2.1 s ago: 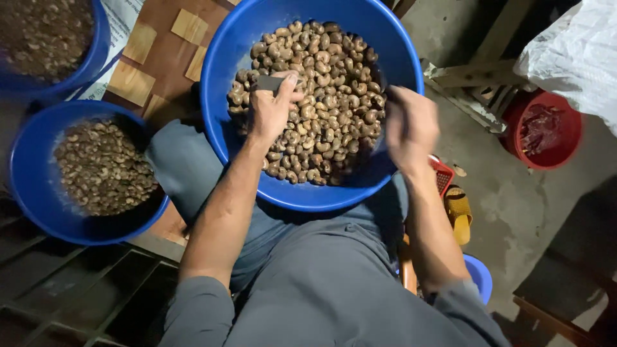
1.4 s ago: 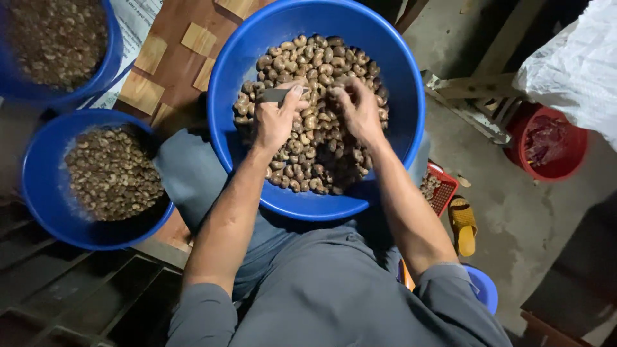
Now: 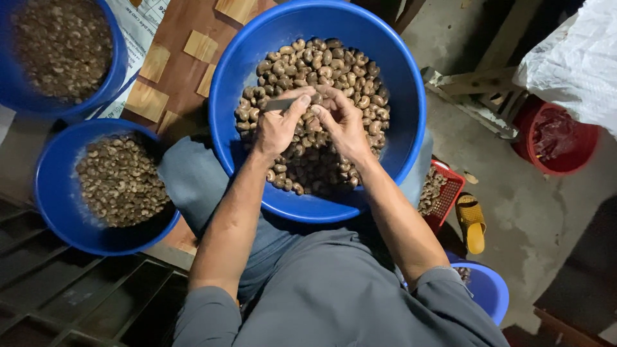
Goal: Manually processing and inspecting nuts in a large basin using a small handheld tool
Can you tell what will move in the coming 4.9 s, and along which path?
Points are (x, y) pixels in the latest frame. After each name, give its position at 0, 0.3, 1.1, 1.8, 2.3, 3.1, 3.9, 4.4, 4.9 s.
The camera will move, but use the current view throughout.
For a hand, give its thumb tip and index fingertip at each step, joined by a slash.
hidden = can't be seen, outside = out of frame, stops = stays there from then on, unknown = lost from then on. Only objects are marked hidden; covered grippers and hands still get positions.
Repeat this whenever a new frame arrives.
small dark knife: (281, 104) (283, 105) (283, 105) (290, 108) (289, 108) (286, 104) (280, 104) (282, 102) (266, 97)
left hand: (309, 96)/(314, 88) (310, 97)/(315, 91) (309, 99)/(314, 93) (319, 107)/(320, 101) (315, 100)/(318, 96) (309, 96)/(315, 87) (304, 97)/(308, 93) (304, 95)/(307, 90) (286, 84)/(290, 76)
right hand: (314, 108)/(316, 89) (315, 110)/(320, 91) (309, 112)/(321, 96) (315, 113)/(321, 92) (326, 101)/(317, 91) (330, 98)/(321, 92) (459, 256)/(469, 259) (491, 197)/(518, 196) (294, 105)/(296, 85)

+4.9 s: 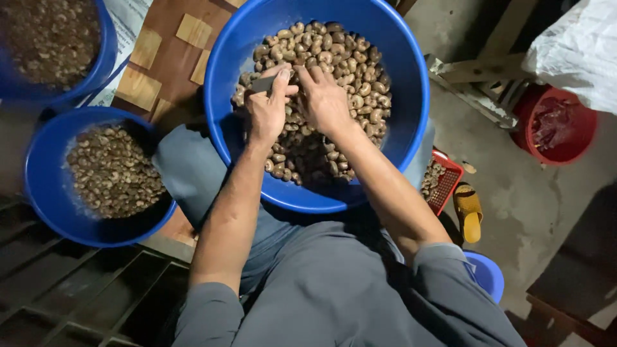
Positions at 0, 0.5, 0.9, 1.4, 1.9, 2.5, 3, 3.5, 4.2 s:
small dark knife: (264, 84) (280, 89) (284, 90) (281, 90) (281, 88) (275, 86) (280, 88) (288, 91) (283, 89)
left hand: (285, 71)/(289, 62) (303, 77)/(307, 72) (310, 81)/(314, 72) (307, 78)/(312, 70) (307, 81)/(312, 74) (300, 77)/(304, 71) (308, 78)/(312, 72) (315, 84)/(316, 80) (313, 81)/(317, 69)
right hand: (292, 92)/(295, 71) (318, 76)/(312, 77) (316, 84)/(317, 61) (314, 88)/(317, 68) (311, 90)/(318, 72) (310, 89)/(316, 78) (314, 88)/(319, 73) (310, 93)/(316, 77) (314, 89)/(309, 70)

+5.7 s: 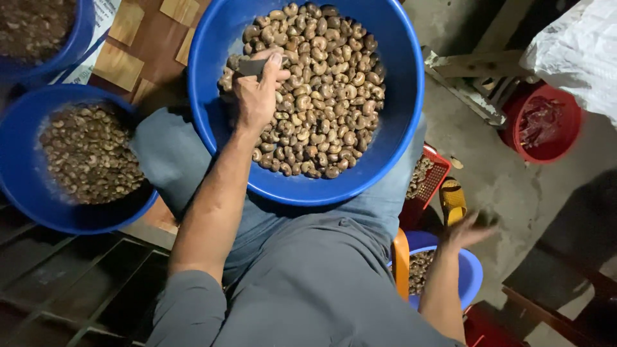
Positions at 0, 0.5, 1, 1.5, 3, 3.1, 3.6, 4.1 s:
small dark knife: (253, 67) (251, 65) (265, 72) (268, 76) (264, 75) (264, 73) (269, 75) (262, 72)
brown cashew nut: hidden hidden (301, 74) (308, 71) (305, 70) (306, 68) (308, 68) (309, 64)
left hand: (275, 58)/(282, 50) (267, 55)/(275, 46) (286, 63)/(295, 57) (298, 65)/(305, 54) (293, 63)/(300, 55) (297, 67)/(302, 60) (303, 67)/(310, 58) (296, 61)/(301, 53)
right hand: (493, 229)/(495, 221) (296, 86)/(297, 61) (296, 80)/(294, 65) (308, 76)/(305, 51) (296, 81)/(305, 54) (300, 78)/(304, 53) (312, 66)/(304, 49) (315, 71)/(309, 60)

